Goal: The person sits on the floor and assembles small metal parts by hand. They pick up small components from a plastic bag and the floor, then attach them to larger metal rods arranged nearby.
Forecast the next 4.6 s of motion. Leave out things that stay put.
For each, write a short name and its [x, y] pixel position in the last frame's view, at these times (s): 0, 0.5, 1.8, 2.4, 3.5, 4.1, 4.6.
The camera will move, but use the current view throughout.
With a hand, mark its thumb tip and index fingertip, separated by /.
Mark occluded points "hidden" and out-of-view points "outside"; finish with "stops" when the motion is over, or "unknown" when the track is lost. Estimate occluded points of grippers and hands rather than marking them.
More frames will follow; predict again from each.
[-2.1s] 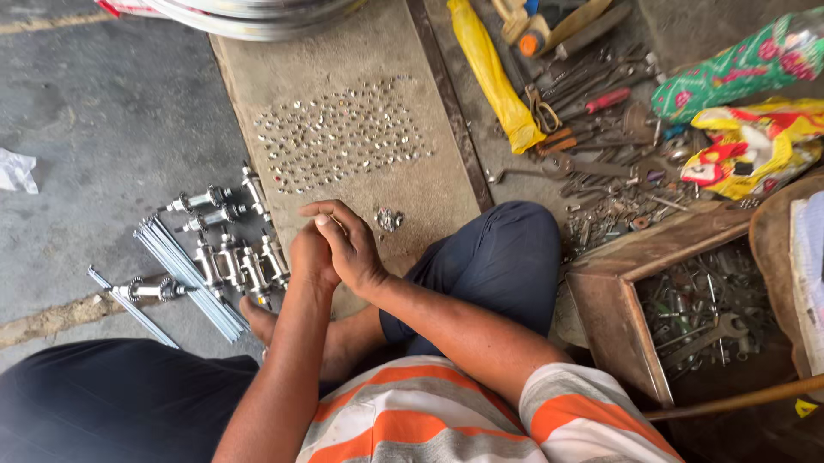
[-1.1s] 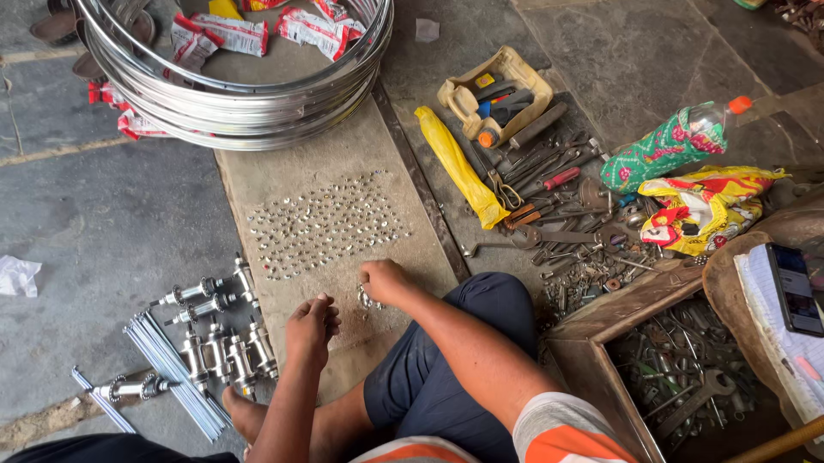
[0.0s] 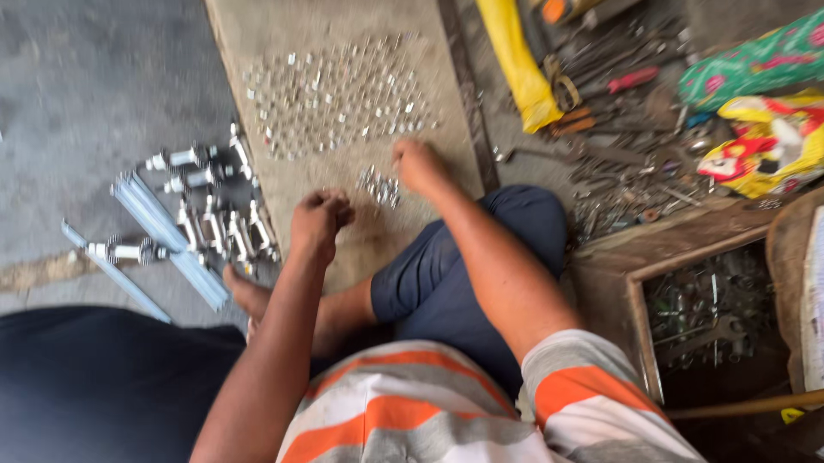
handful of brass spoke nipples: [335, 210] [329, 198] [340, 195] [334, 200] [355, 196] hidden hidden
left hand: [340, 197]/[341, 196] [344, 195]/[341, 189] [353, 191]/[352, 185] [348, 194]/[347, 192] [351, 173]/[354, 180] [348, 177]/[353, 184] [349, 185]/[360, 189]
right hand: [400, 161]/[398, 158] [395, 178]/[390, 172] [367, 190]/[367, 184] [434, 26]/[442, 21] [387, 164]/[389, 162] [365, 184]/[359, 178] [359, 184]/[359, 180]

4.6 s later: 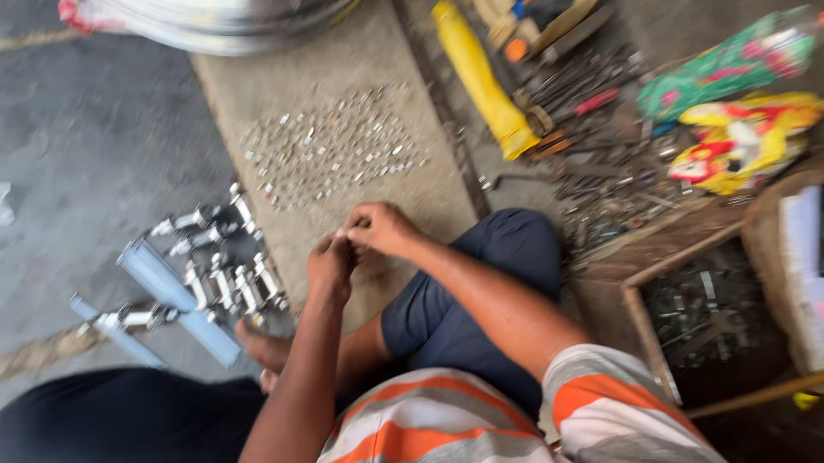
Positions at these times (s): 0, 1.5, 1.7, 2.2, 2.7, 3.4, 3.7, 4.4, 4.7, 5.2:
handful of brass spoke nipples: hidden [330, 242] [333, 243] [342, 244] [351, 246] hidden hidden [335, 238] stops
spoke nipple with washer: hidden hidden hidden [348, 228] [351, 229] [410, 94] hidden hidden hidden hidden
left hand: [340, 234]/[350, 237] [343, 234]/[341, 231] [339, 233]/[341, 238] [343, 224]/[351, 228] [340, 228]/[354, 231] [348, 226]/[352, 231] [341, 224]/[345, 228] [349, 228]/[349, 229] [356, 229]/[354, 228] [356, 230]/[353, 227]
right hand: [350, 234]/[350, 230] [362, 219]/[359, 212] [363, 219]/[361, 217] [352, 226]/[352, 222] [356, 227]/[357, 221] [412, 98]/[412, 92] [381, 157]/[375, 148] [361, 219]/[357, 209] [365, 229]/[365, 224] [359, 226]/[359, 223]

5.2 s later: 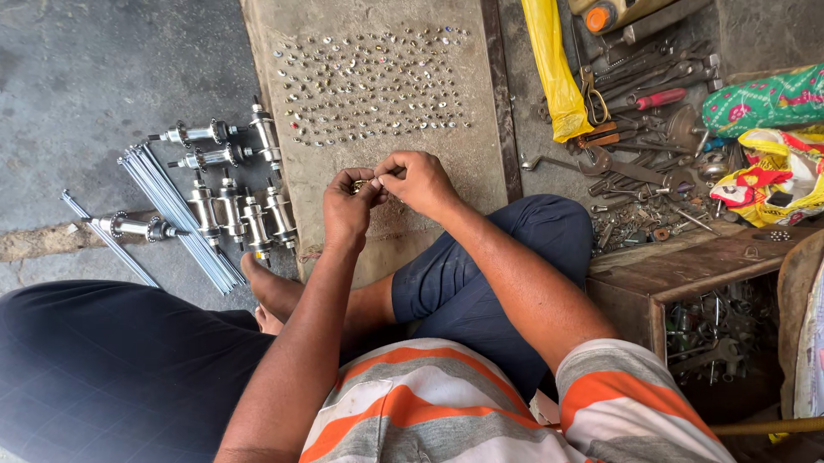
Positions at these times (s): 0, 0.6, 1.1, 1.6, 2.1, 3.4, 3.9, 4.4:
spoke nipple with washer: [376, 183] [468, 59] hidden hidden hidden hidden hidden hidden
left hand: [376, 181]/[373, 178] [365, 177]/[373, 173] [359, 170]/[359, 176] [367, 176]/[367, 174] [372, 177]/[366, 175] [363, 173]/[362, 169] stops
right hand: [382, 178]/[382, 174] [468, 56]/[469, 51] [442, 61]/[442, 43] [395, 169]/[392, 166] [381, 175]/[378, 172] [446, 51]/[450, 48] [405, 168]/[402, 163] [377, 172]/[374, 168]

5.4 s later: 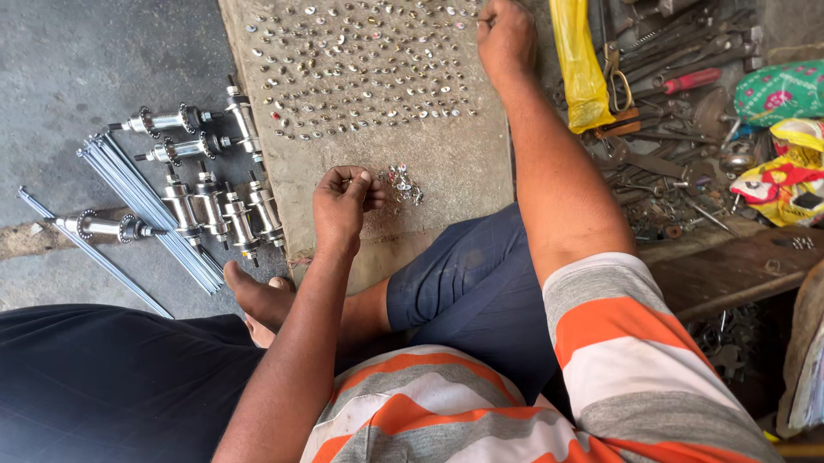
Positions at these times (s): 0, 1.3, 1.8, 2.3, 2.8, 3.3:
right hand: [483, 22]/[488, 17] [380, 165]/[376, 162] [379, 168]/[377, 165] [389, 164]/[386, 156] [468, 33]/[468, 27] [403, 160]/[396, 155]

